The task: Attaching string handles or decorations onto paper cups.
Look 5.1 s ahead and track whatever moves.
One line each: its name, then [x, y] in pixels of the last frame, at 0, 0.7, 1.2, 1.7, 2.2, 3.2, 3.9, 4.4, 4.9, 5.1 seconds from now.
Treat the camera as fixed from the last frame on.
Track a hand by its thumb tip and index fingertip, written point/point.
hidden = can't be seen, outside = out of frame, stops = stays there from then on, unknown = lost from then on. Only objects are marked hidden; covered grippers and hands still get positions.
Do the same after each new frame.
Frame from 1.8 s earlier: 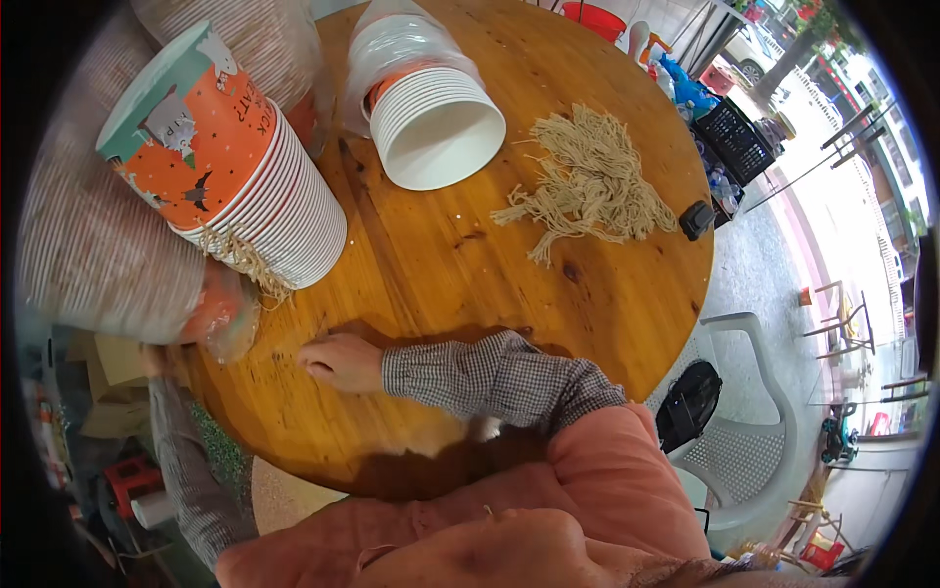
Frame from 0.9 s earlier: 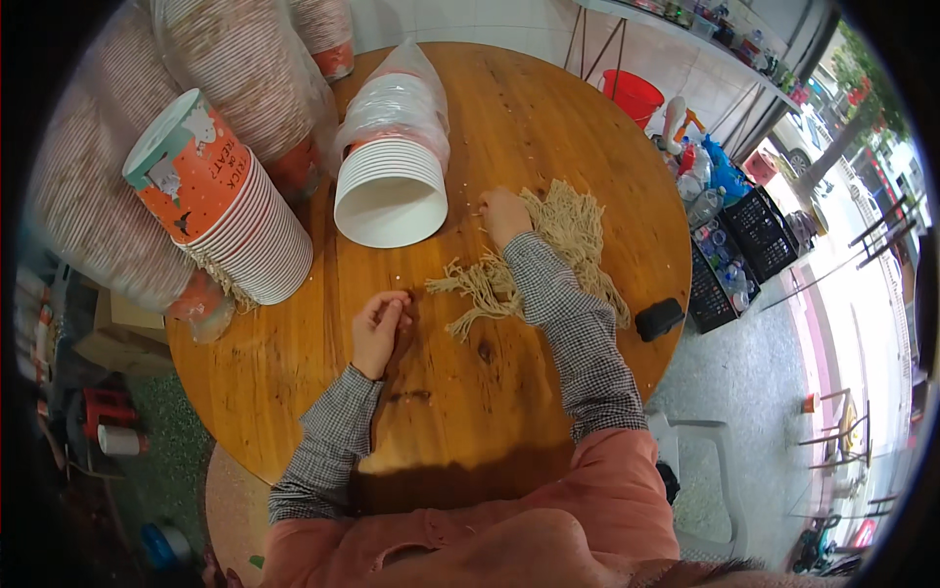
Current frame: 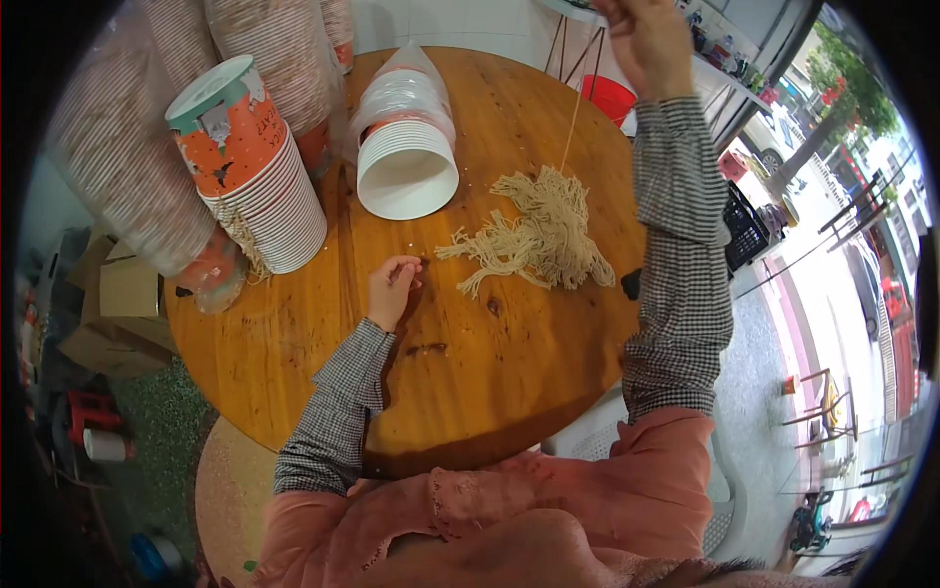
orange printed paper bucket cup: [407, 181] [407, 181] [407, 181] [407, 181] [407, 181] [412, 203] [353, 307] stops
piece of jute string: [579, 103] [440, 298] [442, 295] [465, 227] [475, 218] [496, 199] [467, 316] [475, 325] [484, 322] [495, 309]
left hand: [413, 263]/[420, 261] [386, 303]/[389, 326] [392, 307]/[390, 307] [365, 289]/[364, 287] [370, 207]/[360, 203] [371, 234]/[356, 213] [389, 381]/[379, 383] [398, 387]/[392, 382] [416, 377]/[408, 368] [415, 342]/[397, 313]
right hand: outside [397, 313]/[399, 308] [406, 311]/[409, 307] [453, 241]/[458, 243] [477, 191]/[471, 193] [502, 205]/[493, 208] [421, 370]/[422, 365] [423, 386]/[426, 375] [436, 370]/[439, 376] [452, 336]/[453, 343]

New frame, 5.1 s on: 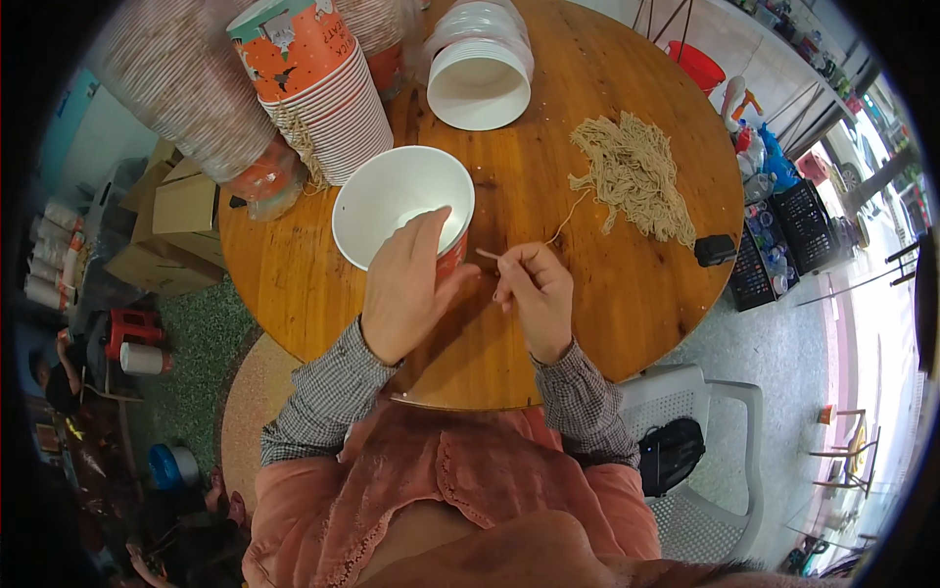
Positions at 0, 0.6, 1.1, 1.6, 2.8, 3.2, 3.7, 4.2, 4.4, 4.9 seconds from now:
orange printed paper bucket cup: [404, 210] [413, 234] [399, 242] [384, 246] [378, 252] [328, 245] stops
piece of jute string: [557, 235] [537, 248] [533, 243] [536, 244] [541, 248] [545, 238] [460, 250] [474, 238] [494, 240] [493, 255]
left hand: [465, 257]/[449, 222] [399, 269]/[400, 245] [400, 283]/[401, 262] [407, 295]/[407, 266] [442, 272]/[450, 265] [422, 239]/[421, 229] [431, 224]/[440, 194] [458, 236]/[460, 240] [451, 225]/[456, 234] [478, 246]/[484, 251]
right hand: [506, 258]/[506, 266] [449, 263]/[459, 256] [452, 254]/[460, 248] [459, 263]/[464, 257] [466, 276]/[469, 264] [486, 250]/[492, 235] [458, 213]/[452, 207] [482, 224]/[478, 216] [520, 224]/[520, 206] [509, 237]/[506, 231]

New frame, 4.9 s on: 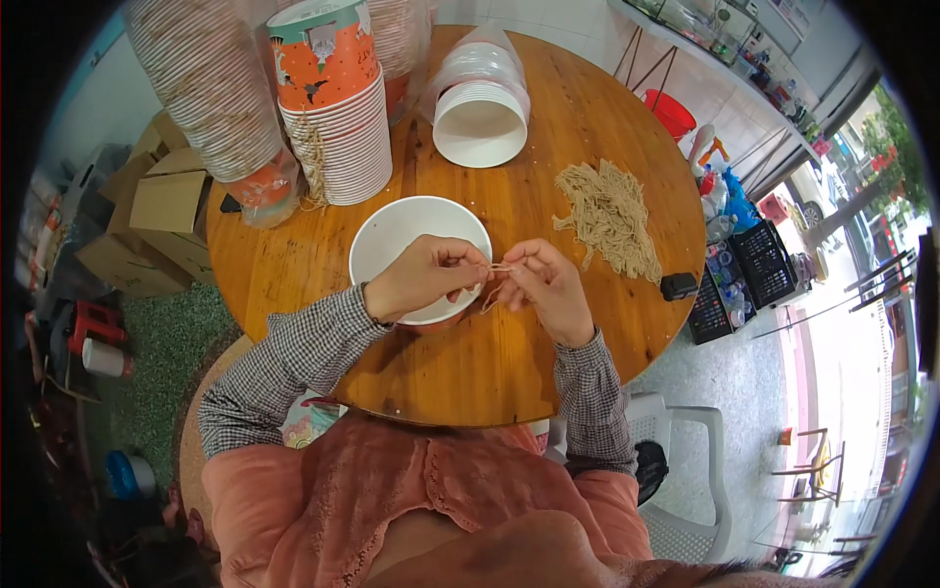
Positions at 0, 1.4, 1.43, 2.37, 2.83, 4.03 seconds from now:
piece of jute string: [496, 282] [486, 292] stops
right hand: [511, 268]/[508, 262] [500, 269]/[495, 262] [497, 270]/[493, 263] [495, 279]/[499, 273] [499, 276]/[500, 270] [508, 279]/[504, 269]

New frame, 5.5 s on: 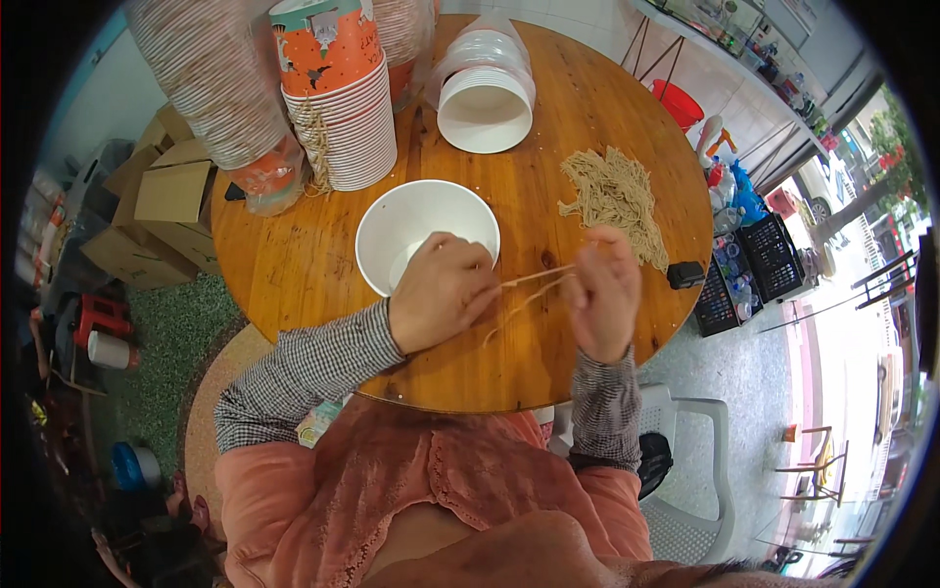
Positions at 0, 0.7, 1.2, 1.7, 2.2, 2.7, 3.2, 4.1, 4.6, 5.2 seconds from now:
orange printed paper bucket cup: [427, 243] [439, 254] [409, 202] [409, 202] [409, 202] [409, 202] [409, 202] [409, 202] [421, 218] [406, 219]
piece of jute string: [540, 276] [551, 337] [420, 270] [413, 270] [405, 278] [401, 289] [396, 283] [424, 255] [467, 183] [440, 229]
left hand: [494, 292]/[491, 286] [441, 311]/[444, 306] [446, 317]/[461, 311] [435, 311]/[444, 302] [445, 333]/[449, 334] [428, 325]/[427, 329] [440, 318]/[434, 322] [466, 321]/[466, 294] [403, 268]/[391, 251] [430, 270]/[438, 252]
right hand: [586, 252]/[595, 235] [615, 342]/[611, 338] [497, 308]/[480, 301] [501, 296]/[493, 286] [509, 306]/[500, 290] [452, 333]/[450, 327] [459, 332]/[461, 327] [469, 205]/[465, 206] [573, 155]/[567, 152] [470, 274]/[470, 268]

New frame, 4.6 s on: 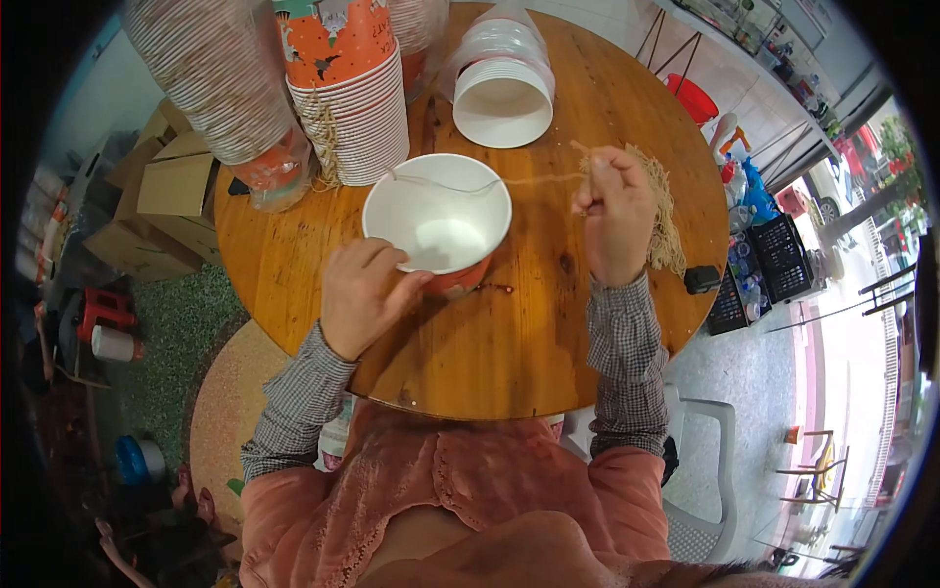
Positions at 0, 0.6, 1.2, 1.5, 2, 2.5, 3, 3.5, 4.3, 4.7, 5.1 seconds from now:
orange printed paper bucket cup: [438, 220] [423, 222] [420, 229] [426, 235] [428, 238] [422, 236] [422, 234] [424, 235] [426, 236] [427, 236] [452, 248]
piece of jute string: [489, 185] [458, 232] [454, 244] [456, 249] [436, 232] [417, 221] [424, 230] [430, 232] [425, 236] [419, 240] [439, 241]
left hand: [419, 274]/[406, 256] [447, 276]/[456, 258] [456, 280]/[463, 258] [459, 293]/[460, 282] [458, 298]/[446, 293] [442, 268]/[438, 261] [443, 281]/[442, 263] [443, 288]/[440, 282] [443, 281]/[444, 282] [439, 280]/[436, 280] [425, 244]/[424, 257]
right hand: [602, 160]/[595, 156] [489, 280]/[489, 274] [477, 281]/[480, 276] [474, 294]/[479, 281] [473, 265]/[472, 251] [448, 286]/[449, 267] [455, 272]/[459, 272] [461, 275]/[468, 277] [472, 283]/[471, 268] [485, 268]/[484, 265] [464, 281]/[464, 274]

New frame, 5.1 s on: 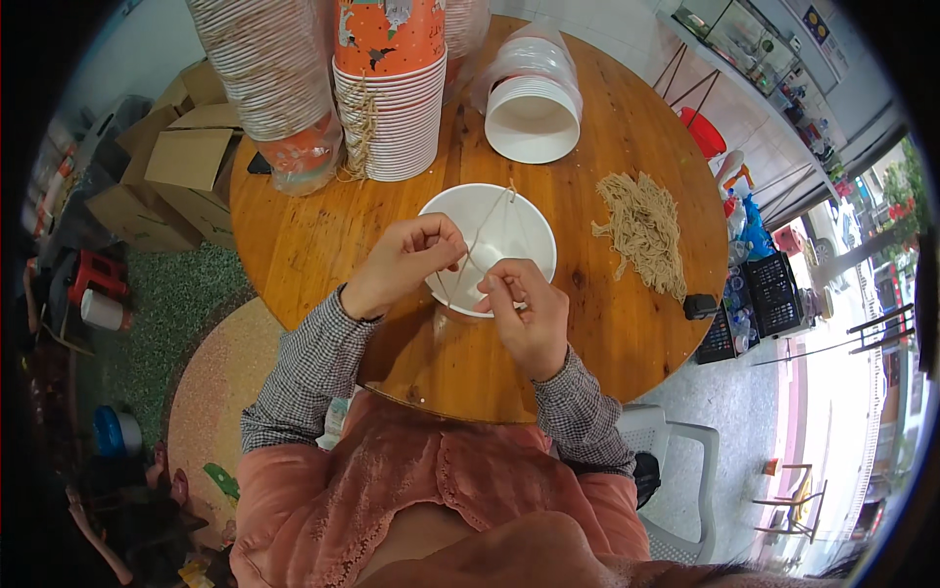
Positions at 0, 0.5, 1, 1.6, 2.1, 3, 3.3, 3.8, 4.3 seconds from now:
orange printed paper bucket cup: [486, 250] [485, 256] [487, 262] [478, 264] [473, 265] [473, 265] [473, 265] [495, 282] [499, 266]
piece of jute string: [474, 243] [503, 246] [509, 249] [506, 253] [494, 259] [496, 264] [495, 264] [579, 266] [539, 221]
left hand: [461, 243]/[458, 255] [482, 272]/[487, 270] [475, 266]/[477, 264] [471, 273]/[473, 267] [462, 266]/[474, 275] [455, 297]/[459, 292] [469, 294]/[470, 288] [466, 335]/[456, 334] [456, 324]/[466, 310]
right hand: [493, 283]/[493, 277] [497, 271]/[494, 262] [490, 271]/[488, 267] [487, 284]/[491, 280] [482, 285]/[483, 275] [496, 278]/[496, 272] [499, 272]/[497, 265] [607, 226]/[613, 214] [552, 326]/[554, 313]

